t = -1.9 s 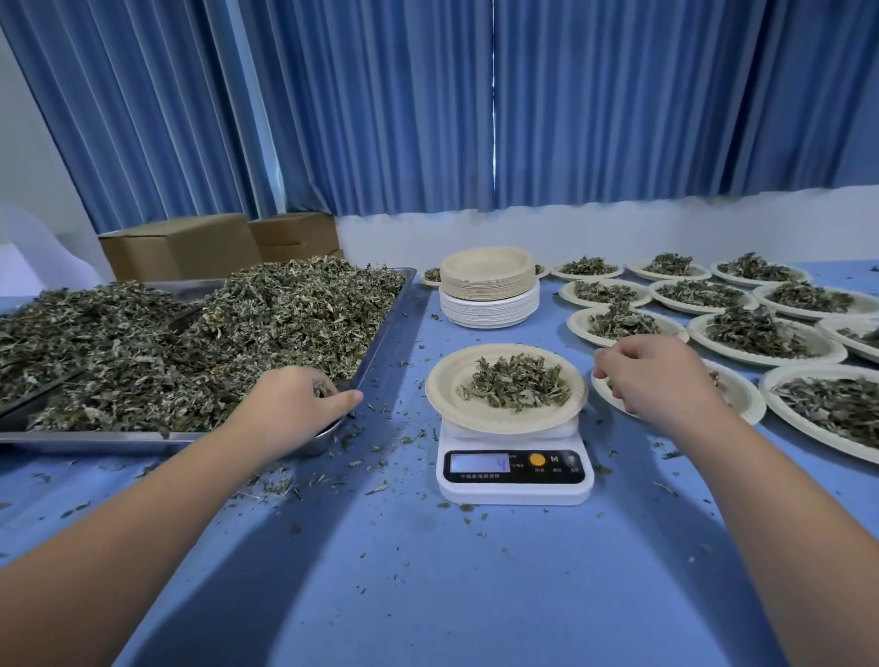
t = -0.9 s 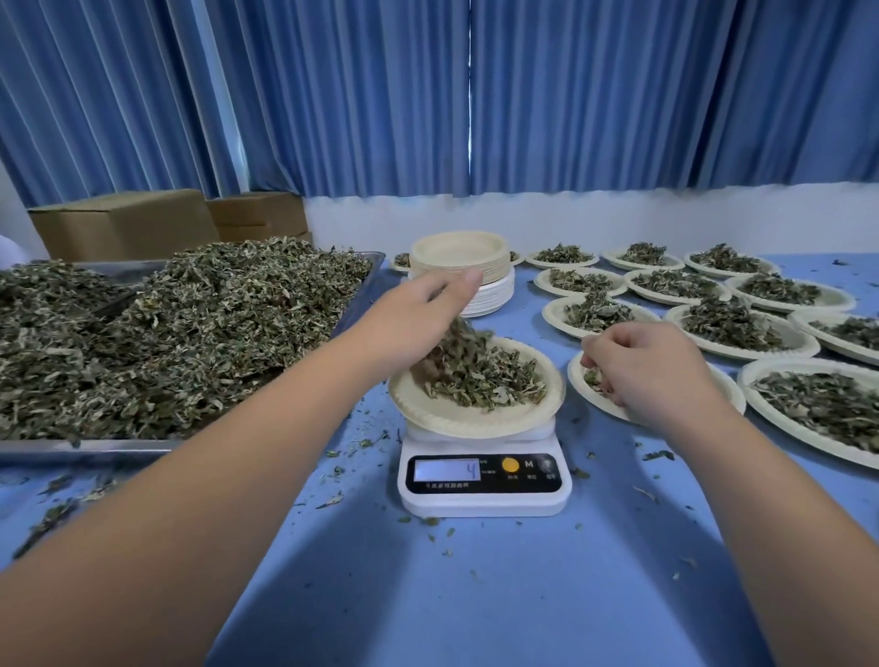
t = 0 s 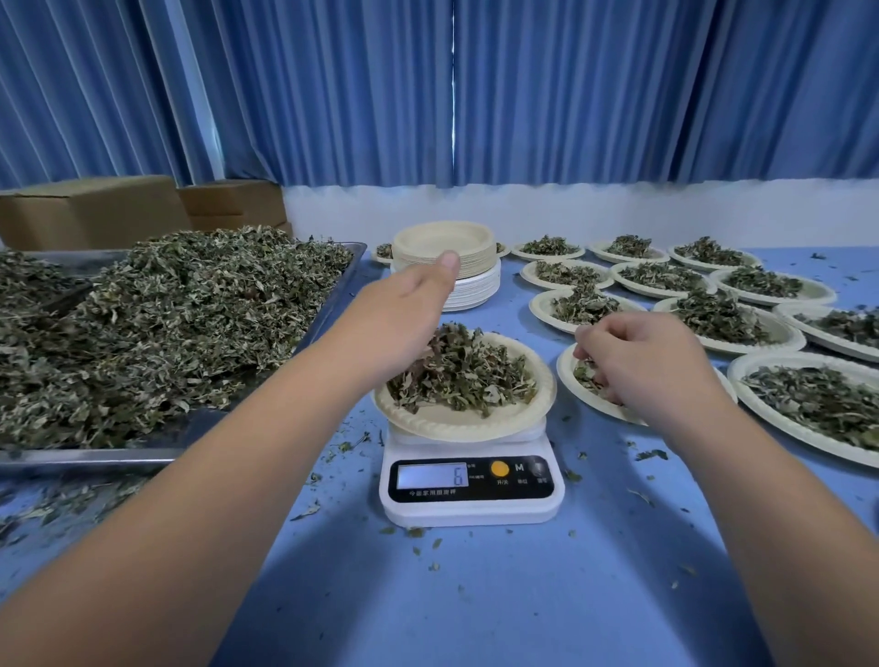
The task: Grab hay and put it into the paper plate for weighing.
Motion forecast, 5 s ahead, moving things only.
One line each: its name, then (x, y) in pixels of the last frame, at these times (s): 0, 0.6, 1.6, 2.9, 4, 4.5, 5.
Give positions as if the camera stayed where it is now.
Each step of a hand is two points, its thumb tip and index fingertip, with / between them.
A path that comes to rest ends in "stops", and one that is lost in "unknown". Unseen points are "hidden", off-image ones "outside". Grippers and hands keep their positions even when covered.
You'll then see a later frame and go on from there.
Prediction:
pinch of hay: hidden hidden (440, 338) (367, 289) hidden hidden hidden
small tuft of hay: hidden hidden hidden hidden (428, 366) (424, 364) (422, 342)
left hand: (449, 247)/(451, 272) (472, 248)/(488, 299) (454, 343)/(454, 320) (359, 285)/(369, 279) (449, 382)/(451, 354) (431, 375)/(444, 367) (425, 346)/(432, 340)

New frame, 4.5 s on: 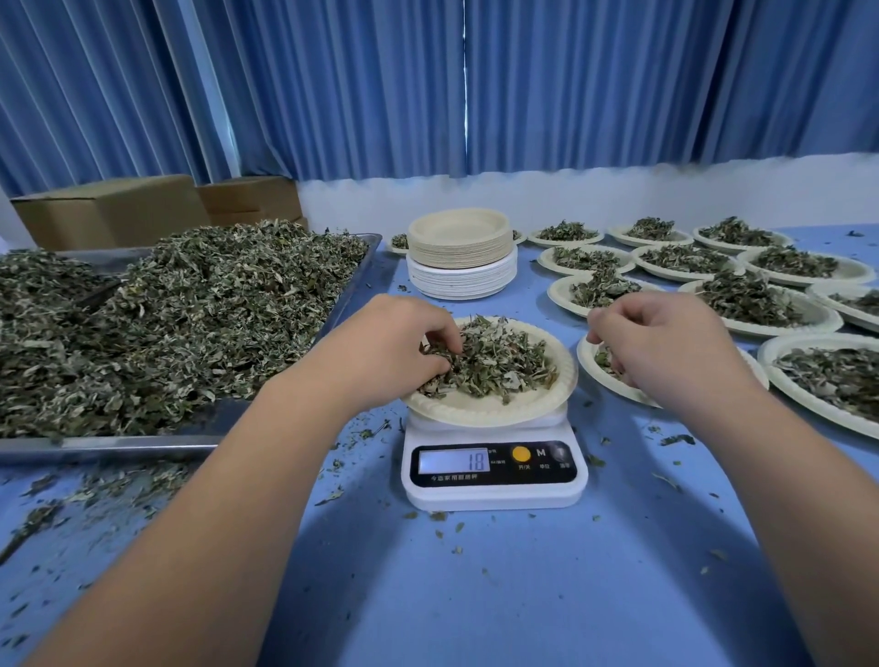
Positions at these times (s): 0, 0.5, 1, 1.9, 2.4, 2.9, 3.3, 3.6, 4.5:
small tuft of hay: (442, 351) (440, 328) (447, 312) (440, 302) (454, 320) (447, 323) (413, 313) (347, 317) hidden
left hand: (450, 362)/(462, 354) (443, 333)/(450, 326) (442, 318)/(441, 309) (421, 304)/(431, 293) (442, 309)/(454, 309) (437, 302)/(456, 297) (388, 274)/(399, 260) (334, 282)/(348, 275) (426, 296)/(440, 266)

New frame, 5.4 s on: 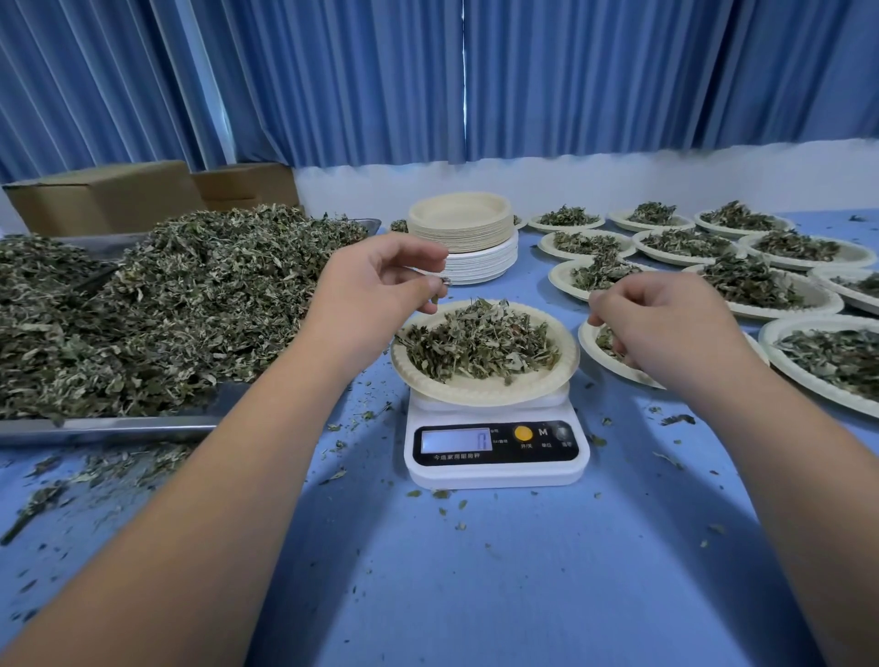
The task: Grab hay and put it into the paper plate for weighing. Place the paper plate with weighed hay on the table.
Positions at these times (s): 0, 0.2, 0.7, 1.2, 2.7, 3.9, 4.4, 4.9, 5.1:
beige paper plate with hay: (483, 352) (483, 352) (483, 352) (483, 352) (734, 353) outside outside outside hidden
left hand: (431, 285)/(443, 259) (429, 276)/(434, 251) (360, 236)/(364, 220) (356, 269)/(377, 265) (659, 300)/(680, 318) outside outside (518, 272)/(540, 256) (396, 301)/(413, 285)
right hand: (596, 292)/(591, 325) (595, 291)/(591, 325) (594, 292)/(591, 324) (592, 308)/(594, 338) outside/(878, 361) outside outside (785, 294)/(761, 322) (580, 280)/(589, 313)

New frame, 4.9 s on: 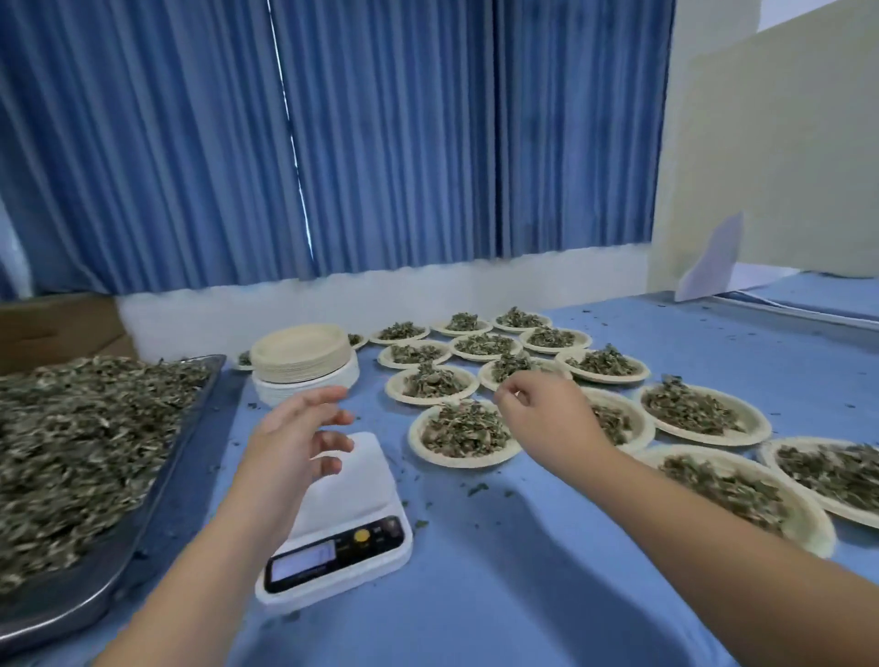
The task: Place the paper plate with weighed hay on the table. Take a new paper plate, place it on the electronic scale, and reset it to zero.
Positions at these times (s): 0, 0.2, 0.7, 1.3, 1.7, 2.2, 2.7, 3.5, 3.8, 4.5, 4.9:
beige paper plate: (298, 344) (298, 344) (298, 344) (292, 344) (293, 344) (288, 344) (287, 343) (286, 343) (285, 343) (287, 333) (285, 332)
left hand: (333, 407)/(347, 394) (238, 445)/(252, 428) (224, 451)/(240, 444) (230, 448)/(247, 444) (233, 445)/(244, 441) stops
right hand: (501, 393)/(495, 412) (388, 400)/(400, 422) (295, 352)/(300, 349) (300, 356)/(295, 362) (298, 354)/(294, 359) (311, 343)/(310, 357) (291, 354)/(305, 361) (292, 357)/(305, 353) (294, 357)/(305, 353) (298, 339)/(297, 341) (315, 324)/(304, 324)

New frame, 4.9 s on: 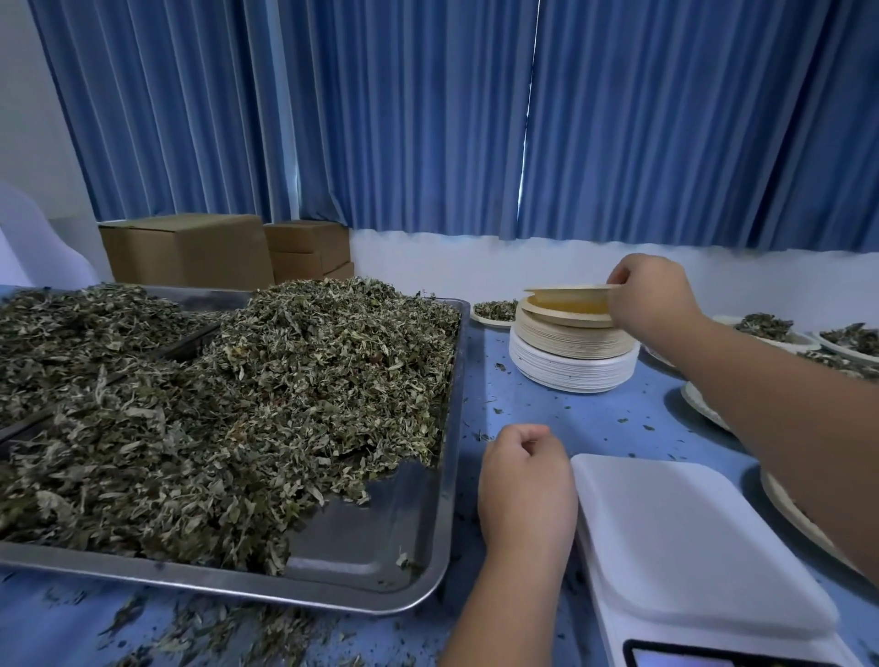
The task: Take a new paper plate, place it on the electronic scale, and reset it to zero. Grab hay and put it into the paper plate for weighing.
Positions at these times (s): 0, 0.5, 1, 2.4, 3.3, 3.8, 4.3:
beige paper plate: (577, 293) (645, 299) (694, 495) (701, 528) stops
handful of hay: hidden hidden hidden hidden hidden (373, 483) (669, 412)
left hand: (543, 435)/(555, 425) (535, 416)/(552, 414) (570, 453)/(577, 468) (433, 406)/(410, 406) (481, 570)/(417, 604) (453, 499)/(416, 533) (821, 445)/(748, 452)
right hand: (633, 292)/(612, 288) (748, 336)/(722, 332) (805, 467)/(800, 506) (819, 431)/(809, 462) (819, 468)/(810, 501) (811, 478)/(794, 500) (817, 474)/(803, 496)

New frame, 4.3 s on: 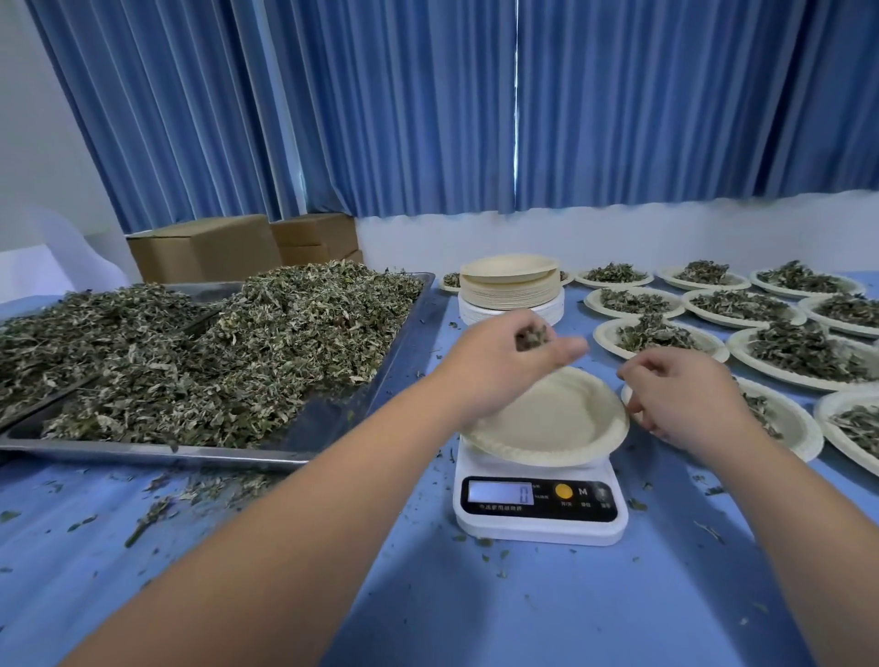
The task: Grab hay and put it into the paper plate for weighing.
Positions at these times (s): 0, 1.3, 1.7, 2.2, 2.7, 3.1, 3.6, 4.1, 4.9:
handful of hay: (532, 337) (550, 412) (550, 412) (550, 412) (550, 412) hidden hidden hidden hidden
handful of hay: hidden hidden hidden (346, 381) (462, 321) (521, 385) (514, 387) hidden hidden
left hand: (581, 338)/(553, 352) (371, 378)/(387, 355) (367, 381)/(380, 371) (358, 392)/(368, 391) (474, 327)/(489, 320) (551, 334)/(560, 315) (361, 358)/(346, 372) (341, 361)/(342, 333) (343, 387)/(358, 373)

